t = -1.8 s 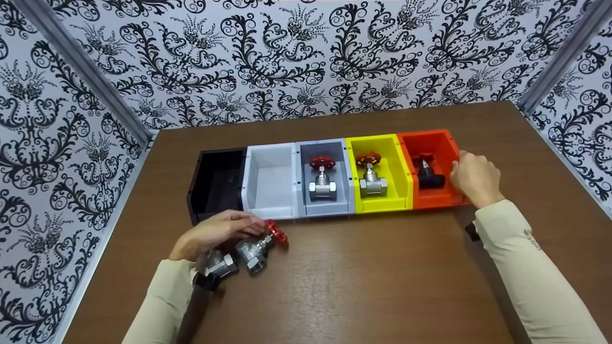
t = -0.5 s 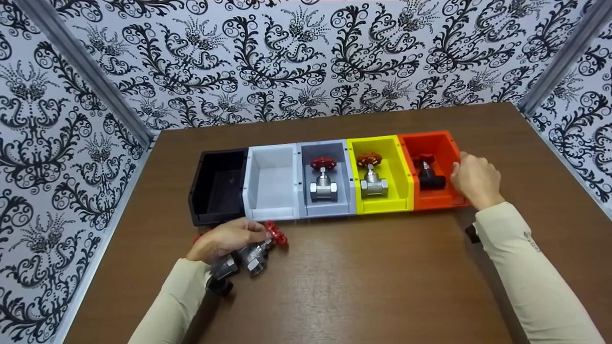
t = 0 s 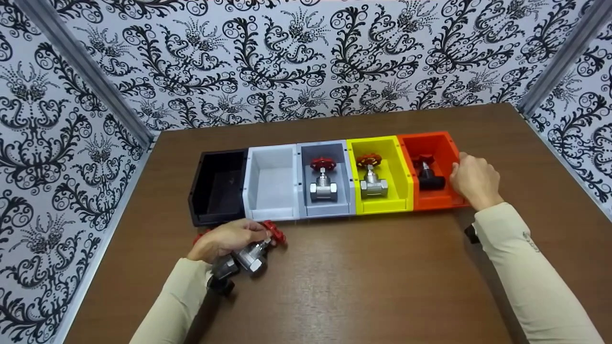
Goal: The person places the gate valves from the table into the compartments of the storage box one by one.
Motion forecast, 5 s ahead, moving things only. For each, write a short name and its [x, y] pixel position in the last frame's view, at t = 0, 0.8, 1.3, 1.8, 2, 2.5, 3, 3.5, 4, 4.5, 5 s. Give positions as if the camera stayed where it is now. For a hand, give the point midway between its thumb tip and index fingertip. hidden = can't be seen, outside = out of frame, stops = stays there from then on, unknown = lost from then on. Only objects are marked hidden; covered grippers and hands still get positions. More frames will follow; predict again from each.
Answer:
silver gate valve with red handwheel: [258, 247] [257, 243] [262, 240] [265, 221] [265, 209] [266, 194] [267, 189] [269, 184] [270, 177] stops
left hand: [272, 242] [270, 237] [273, 234] [274, 215] [272, 202] [272, 188] [275, 183] [279, 179] [278, 171] stops

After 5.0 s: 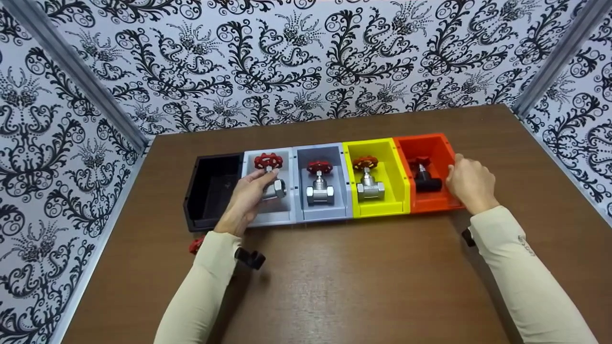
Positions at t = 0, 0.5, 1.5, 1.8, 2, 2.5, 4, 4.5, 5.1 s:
left hand: [277, 171] [277, 174] [281, 179] [281, 181] [281, 182] stops

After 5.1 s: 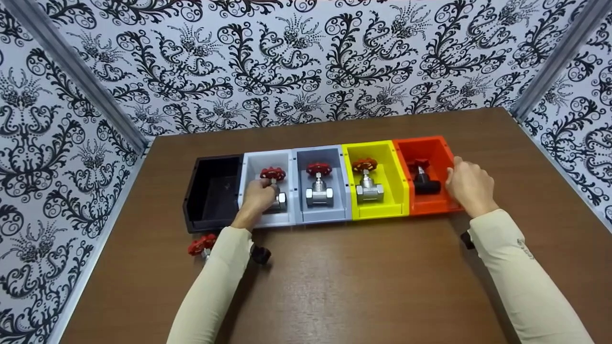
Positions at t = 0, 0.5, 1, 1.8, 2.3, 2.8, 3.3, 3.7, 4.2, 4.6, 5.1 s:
left hand: [279, 187] [273, 181] [269, 184] [223, 201] [199, 219] [194, 244] [201, 248] [204, 248] [210, 241] [214, 245] [218, 247]

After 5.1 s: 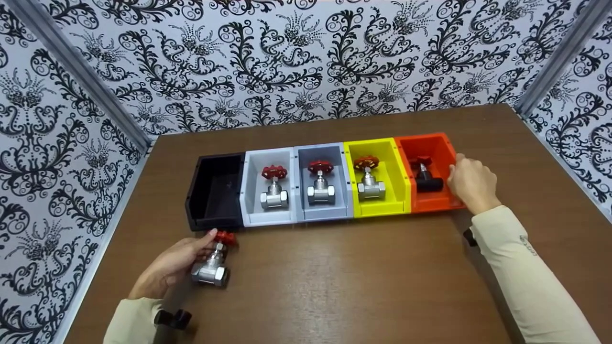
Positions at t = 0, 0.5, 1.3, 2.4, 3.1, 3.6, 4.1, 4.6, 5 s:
silver gate valve with red handwheel: [215, 261] [211, 257] [214, 245] [212, 216] [219, 202] [219, 196] [219, 192] stops
left hand: [220, 244] [219, 239] [220, 225] [215, 199] [221, 182] [221, 177] stops

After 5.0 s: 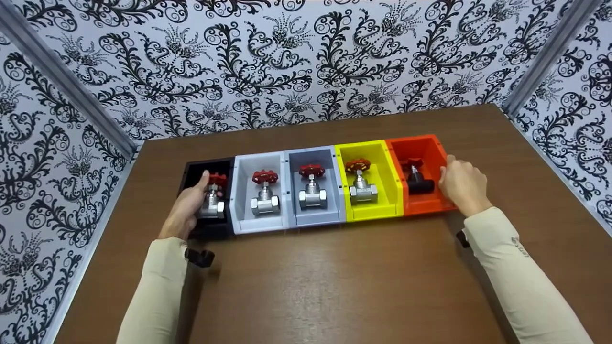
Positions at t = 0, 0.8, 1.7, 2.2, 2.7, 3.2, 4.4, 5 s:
left hand: [214, 183] [217, 186] [217, 188] [216, 188] [219, 193] stops

